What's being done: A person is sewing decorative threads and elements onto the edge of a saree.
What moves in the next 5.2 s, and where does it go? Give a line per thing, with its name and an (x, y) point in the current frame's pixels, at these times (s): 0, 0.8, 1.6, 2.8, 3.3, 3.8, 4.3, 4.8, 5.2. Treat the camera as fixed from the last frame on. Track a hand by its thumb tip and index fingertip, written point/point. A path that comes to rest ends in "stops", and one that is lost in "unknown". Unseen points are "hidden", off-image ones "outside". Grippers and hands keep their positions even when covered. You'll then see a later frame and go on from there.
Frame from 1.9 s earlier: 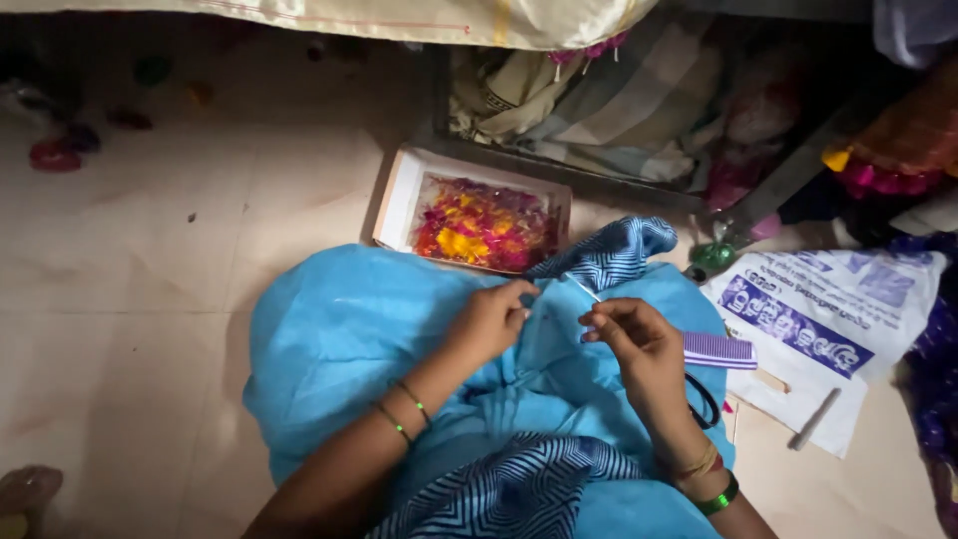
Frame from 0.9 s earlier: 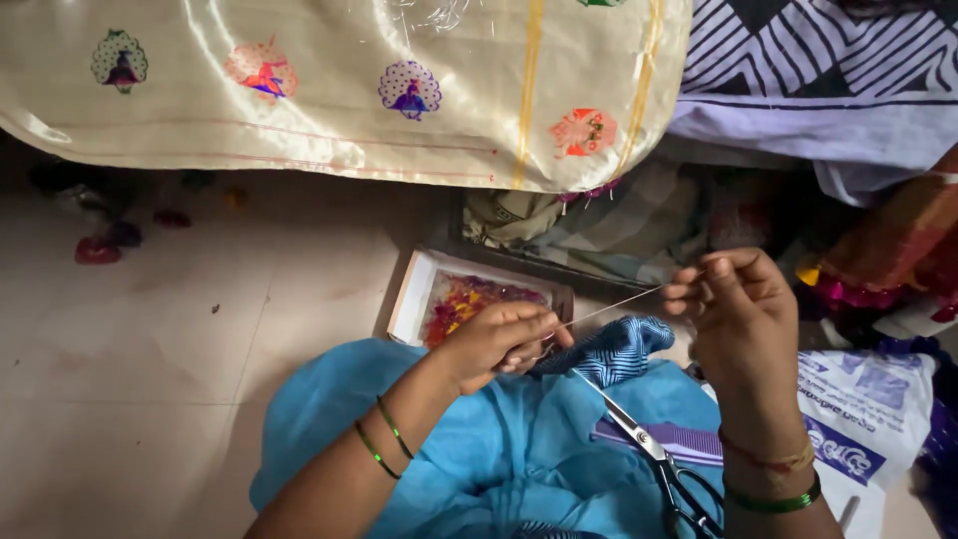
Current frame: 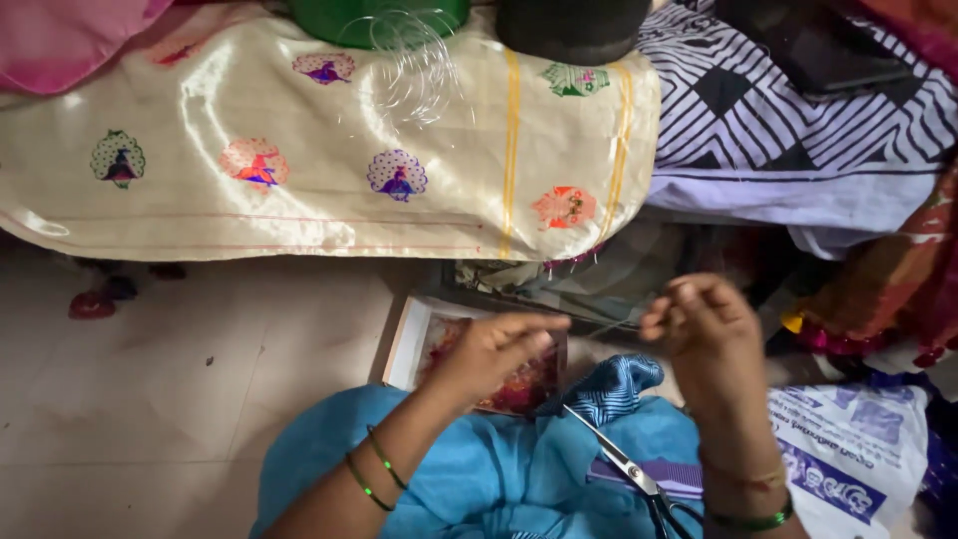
needle with white thread: (611, 325) (577, 299) (550, 288) (548, 285) (559, 363) (550, 367) (545, 362) (558, 285) (557, 286)
left hand: (546, 338)/(564, 323) (524, 280)/(525, 274) (542, 284)/(550, 279) (527, 262)/(534, 280) (527, 283)/(537, 269) (536, 279)/(546, 280) (531, 297)/(530, 294) (536, 315)/(531, 313) (534, 313)/(528, 312)
right hand: (696, 288)/(683, 286) (656, 289)/(640, 280) (554, 292)/(553, 278) (561, 306)/(561, 295) (574, 431)/(572, 431) (563, 477)/(559, 469) (556, 455)/(543, 438) (584, 304)/(565, 279) (582, 305)/(562, 282)

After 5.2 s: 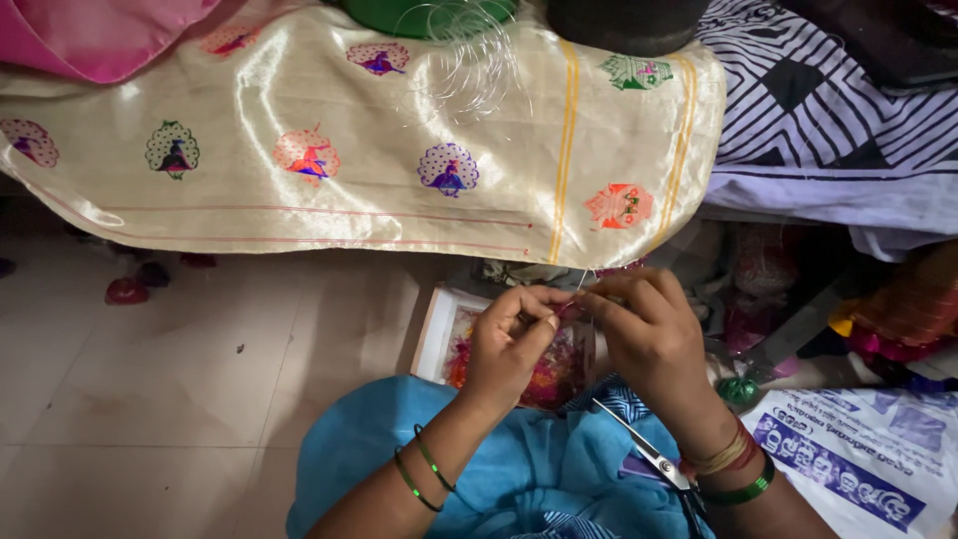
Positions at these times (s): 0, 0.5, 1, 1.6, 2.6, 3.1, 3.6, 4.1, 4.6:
needle with white thread: (578, 293) (576, 295) (572, 294) (554, 376) (665, 294) (603, 366) (596, 379) (590, 391) (584, 402)
small pink bead: (564, 310) (561, 316) (561, 305) (562, 294) (597, 302) hidden hidden hidden hidden
left hand: (553, 319)/(547, 319) (550, 323)/(543, 322) (556, 317)/(553, 313) (552, 297)/(564, 302) (537, 326)/(550, 329) (561, 295)/(583, 307) (509, 378)/(522, 392) (523, 467)/(520, 466) (577, 413)/(580, 407)
right hand: (604, 315)/(585, 291) (591, 330)/(573, 305) (578, 331)/(563, 308) (555, 458)/(552, 455) (907, 292)/(851, 303) (789, 479)/(778, 467) (910, 433)/(905, 440) (886, 403)/(885, 410) (587, 412)/(584, 410)

